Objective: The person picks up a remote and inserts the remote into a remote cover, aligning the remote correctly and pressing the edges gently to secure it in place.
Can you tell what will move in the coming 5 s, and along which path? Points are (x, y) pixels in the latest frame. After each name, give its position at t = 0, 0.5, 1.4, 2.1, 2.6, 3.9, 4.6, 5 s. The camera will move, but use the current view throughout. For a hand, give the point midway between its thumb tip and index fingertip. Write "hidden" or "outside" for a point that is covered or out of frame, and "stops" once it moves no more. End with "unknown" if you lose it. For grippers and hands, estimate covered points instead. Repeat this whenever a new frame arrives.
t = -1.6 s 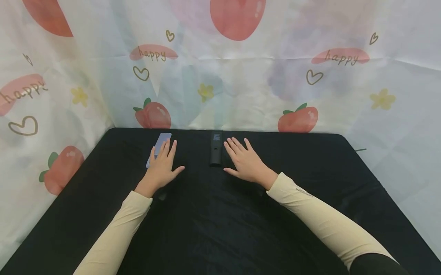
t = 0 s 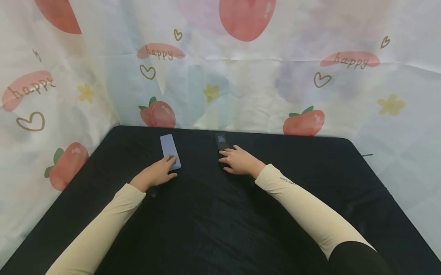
translucent lavender remote cover: (170, 151) (176, 151) (176, 154) (177, 156) (181, 160) (186, 166) stops
black remote control: (223, 150) (232, 150) (230, 149) (232, 148) (237, 144) (222, 161) (221, 164) (222, 165)
left hand: (185, 165) (197, 170) (186, 152) (187, 155) (191, 160) (196, 166) (204, 161) (203, 161)
right hand: (229, 165) (244, 164) (237, 148) (241, 148) (245, 145) (231, 161) (230, 164) (231, 166)

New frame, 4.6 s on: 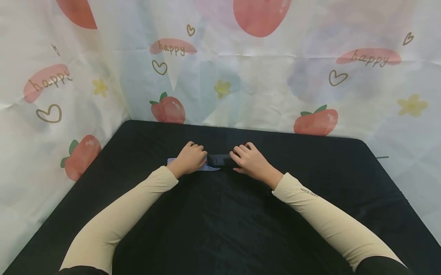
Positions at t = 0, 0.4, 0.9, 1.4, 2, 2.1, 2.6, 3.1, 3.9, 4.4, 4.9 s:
translucent lavender remote cover: (194, 164) (195, 164) (196, 163) (196, 162) (193, 154) (194, 154) (196, 154) (198, 154) stops
black remote control: (231, 161) (232, 162) (232, 163) (232, 162) (234, 157) (235, 157) (240, 160) (243, 160) (245, 161) (245, 157) (247, 158)
left hand: (213, 158) (212, 158) (214, 157) (215, 157) (219, 156) (220, 156) (224, 157) (228, 158) (232, 158) (230, 154) (216, 150)
right hand: (240, 162) (240, 164) (239, 164) (237, 163) (240, 158) (242, 159) (246, 162) (249, 162) (249, 163) (261, 157) (264, 157)

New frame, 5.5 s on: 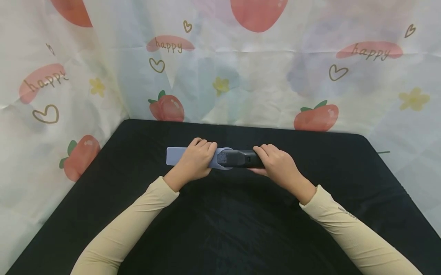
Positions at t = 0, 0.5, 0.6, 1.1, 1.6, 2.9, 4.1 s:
translucent lavender remote cover: (201, 157) (202, 159) (203, 158) (205, 150) (206, 152) (209, 145) (211, 128)
black remote control: (247, 159) (247, 159) (247, 158) (248, 152) (248, 154) (246, 149) (237, 148)
left hand: (221, 155) (223, 157) (223, 154) (228, 150) (229, 152) (229, 144) (229, 128)
right hand: (260, 158) (256, 159) (257, 157) (261, 151) (258, 154) (259, 139) (253, 152)

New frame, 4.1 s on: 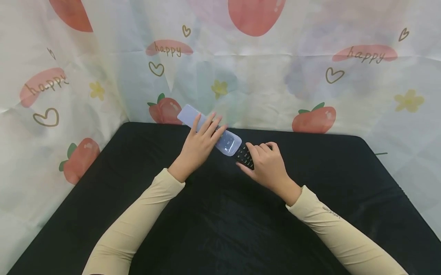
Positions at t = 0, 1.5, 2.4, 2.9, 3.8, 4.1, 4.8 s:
translucent lavender remote cover: (209, 130) (220, 124) (216, 120) (213, 132) (211, 151) (218, 142) (224, 124)
black remote control: (236, 150) (235, 143) (231, 139) (233, 145) (230, 156) (234, 150) (235, 139)
left hand: (227, 130) (233, 146) (229, 143) (241, 150) (248, 157) (246, 160) (232, 144)

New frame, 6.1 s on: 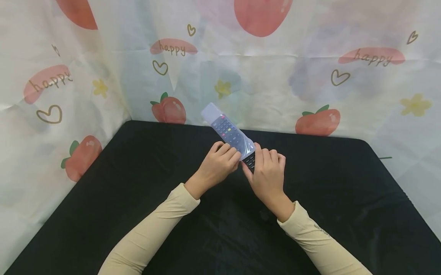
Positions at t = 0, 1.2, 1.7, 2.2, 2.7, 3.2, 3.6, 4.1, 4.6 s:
translucent lavender remote cover: (229, 132) (220, 145) (217, 147) (217, 145) (232, 128) (231, 127) (231, 131) (228, 138) (232, 140)
black remote control: (237, 143) (235, 152) (234, 154) (231, 151) (241, 137) (239, 137) (238, 140) (235, 145) (240, 146)
left hand: (244, 157) (253, 153) (256, 153) (257, 155) (242, 150) (238, 146) (241, 154) (244, 162) (248, 161)
right hand: (256, 153) (262, 160) (260, 161) (256, 158) (264, 150) (261, 153) (261, 155) (260, 157) (264, 158)

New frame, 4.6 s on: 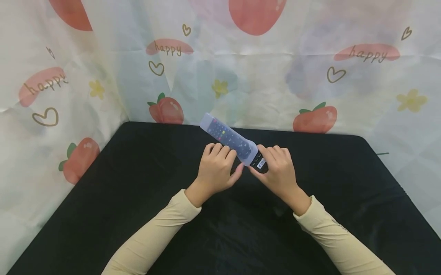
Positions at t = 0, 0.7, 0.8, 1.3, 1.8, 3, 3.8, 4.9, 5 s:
translucent lavender remote cover: (229, 139) (225, 140) (225, 140) (221, 144) (214, 145) (222, 152) (223, 156) (223, 144) (223, 145)
black remote control: (237, 145) (233, 147) (234, 147) (229, 149) (225, 149) (232, 154) (235, 156) (236, 149) (236, 150)
left hand: (245, 159) (251, 151) (252, 150) (256, 153) (249, 152) (238, 150) (238, 156) (237, 150) (238, 151)
right hand: (260, 156) (254, 156) (254, 156) (251, 158) (256, 156) (259, 159) stops

